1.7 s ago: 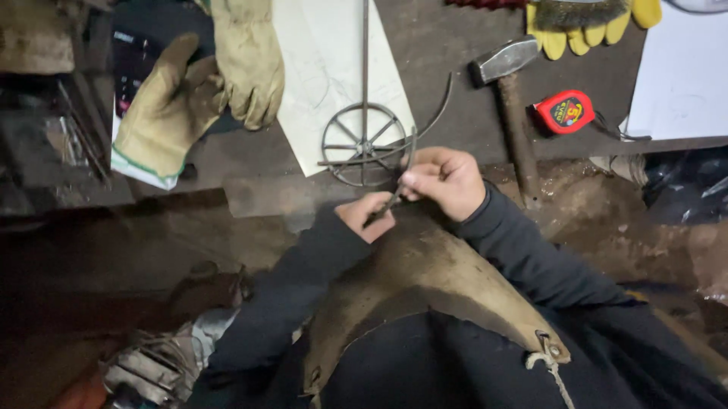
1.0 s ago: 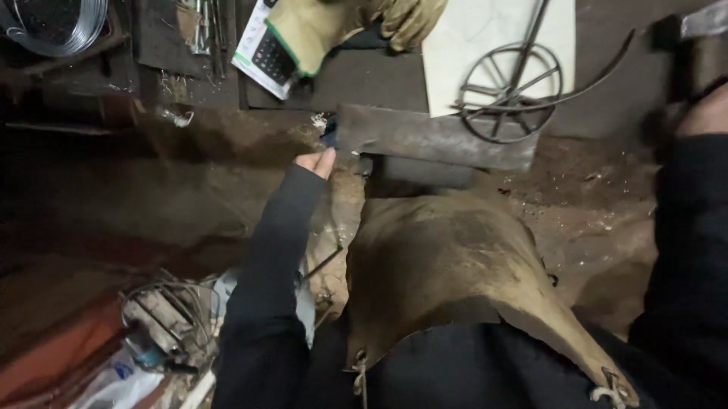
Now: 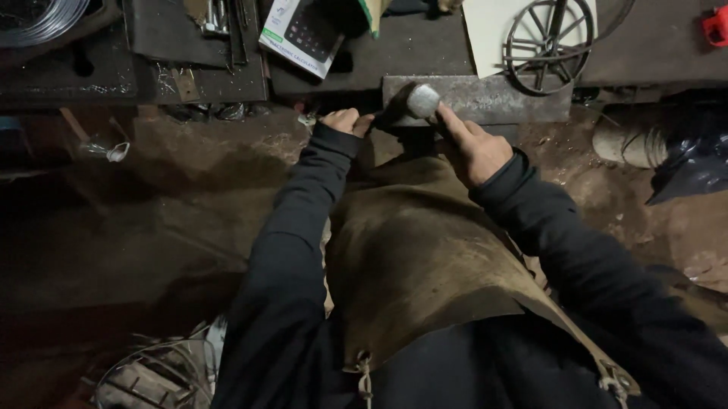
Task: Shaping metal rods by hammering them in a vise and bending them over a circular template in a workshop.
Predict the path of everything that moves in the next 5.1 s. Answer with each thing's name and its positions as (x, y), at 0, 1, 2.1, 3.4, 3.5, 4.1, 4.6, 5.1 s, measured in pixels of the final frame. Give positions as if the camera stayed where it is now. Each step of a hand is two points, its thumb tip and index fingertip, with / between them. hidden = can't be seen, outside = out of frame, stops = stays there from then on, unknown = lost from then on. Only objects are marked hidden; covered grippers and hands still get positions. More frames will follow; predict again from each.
curved metal rod: (371, 117) (365, 119) (638, 67) (633, 21) (636, 20) stops
hammer with wooden handle: (438, 123) (505, 100) (707, 2) stops
left hand: (370, 112)/(349, 123) (359, 119)/(342, 131) (601, 83)/(600, 72) (582, 41)/(590, 26) (586, 36)/(594, 23) (586, 31)/(592, 25) (578, 41)/(585, 29) (581, 40)/(589, 25)
right hand: (445, 146)/(446, 102) (517, 124)/(535, 76) (666, 31)/(650, 42) outside outside outside/(668, 2) outside outside/(669, 1)

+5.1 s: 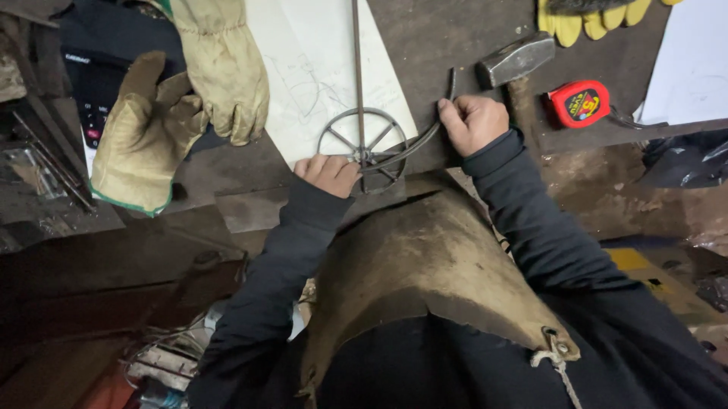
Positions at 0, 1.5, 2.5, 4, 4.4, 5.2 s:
curved metal rod: (412, 149) (410, 149) (410, 149) (401, 160) (404, 157) (398, 160)
right hand: (441, 103)/(456, 119) (440, 103)/(457, 122) (456, 157)/(462, 163) (432, 151)/(423, 142) (427, 149)/(422, 139) (425, 149)/(417, 140)

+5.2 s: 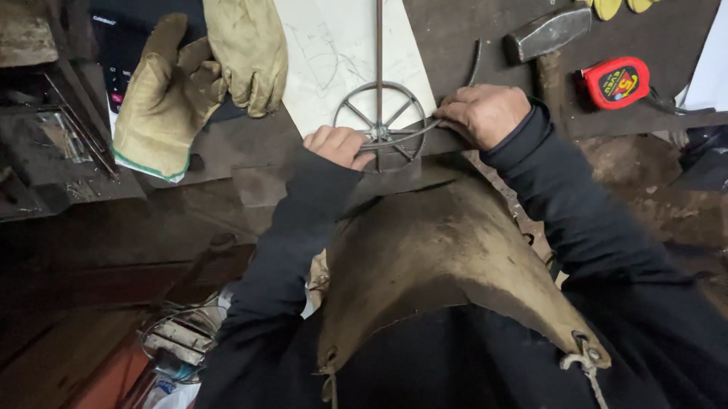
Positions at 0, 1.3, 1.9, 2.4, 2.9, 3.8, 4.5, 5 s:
curved metal rod: (419, 132) (413, 138) (416, 143) (426, 151) (436, 193) (370, 194) (361, 199) (349, 203)
hammer with wooden handle: (549, 70) (549, 70) (549, 70) (549, 70) (549, 70) (549, 70) (543, 139) (440, 234)
left hand: (370, 159)/(362, 144) (352, 165)/(340, 149) (347, 168)/(337, 153) (432, 205)/(432, 167) (391, 223)/(386, 220) (341, 200)/(337, 197) (339, 202)/(331, 198) (328, 204)/(320, 202)
right hand: (447, 120)/(440, 111) (442, 126)/(437, 115) (443, 133)/(438, 123) (428, 187)/(424, 179) (420, 208)/(413, 208) (372, 197)/(372, 201) (521, 161)/(533, 157) (421, 279)/(440, 254)

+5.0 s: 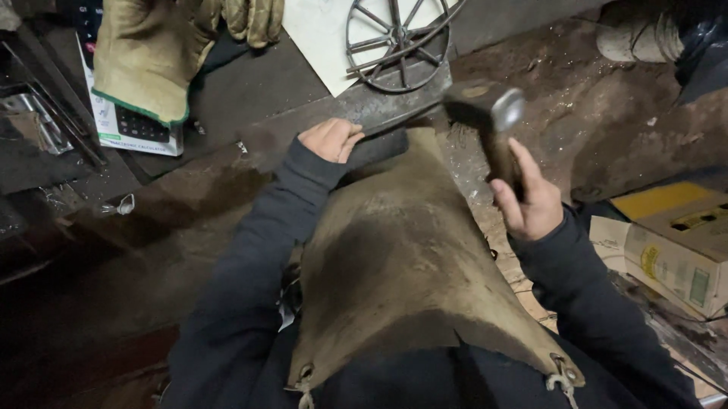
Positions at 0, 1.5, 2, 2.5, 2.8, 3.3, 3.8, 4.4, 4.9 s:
curved metal rod: (384, 126) (363, 144) (438, 101) (480, 18) outside outside outside outside outside
hammer with wooden handle: (496, 139) outside stops
left hand: (360, 135)/(351, 132) (360, 134)/(363, 119) (480, 74)/(478, 66) (411, 67)/(404, 54) (410, 37)/(406, 11) (400, 52)/(399, 36) (399, 52)/(396, 39) (396, 54)/(393, 40) (404, 54)/(398, 39)
right hand: (495, 182)/(512, 141) outside (526, 44)/(501, 61) outside outside outside outside outside outside

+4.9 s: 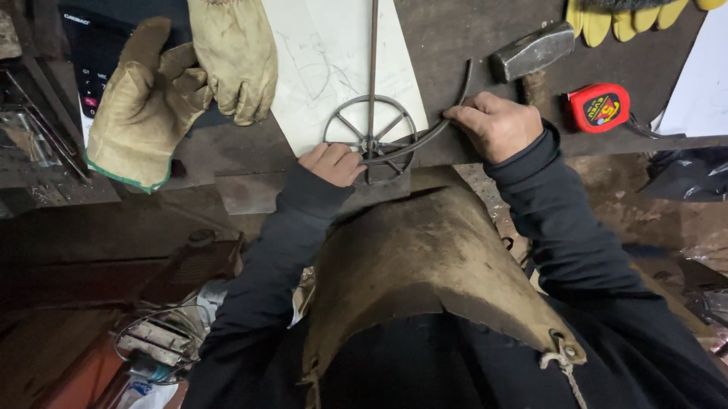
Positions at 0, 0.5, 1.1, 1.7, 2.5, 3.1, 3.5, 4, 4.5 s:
left hand: (361, 169)/(356, 160) (359, 166)/(355, 160) (357, 165)/(352, 159) (355, 164)/(351, 157) (356, 165)/(349, 154) (354, 165)/(348, 155) (354, 166)/(348, 155) (355, 168)/(350, 154) (347, 173)/(338, 156)
right hand: (462, 121)/(450, 112) (468, 120)/(449, 108) (460, 118)/(447, 106) (460, 119)/(449, 107) (460, 118)/(451, 105) (452, 121)/(445, 109) (451, 121)/(446, 109) (448, 124)/(445, 108) (532, 102)/(563, 88)

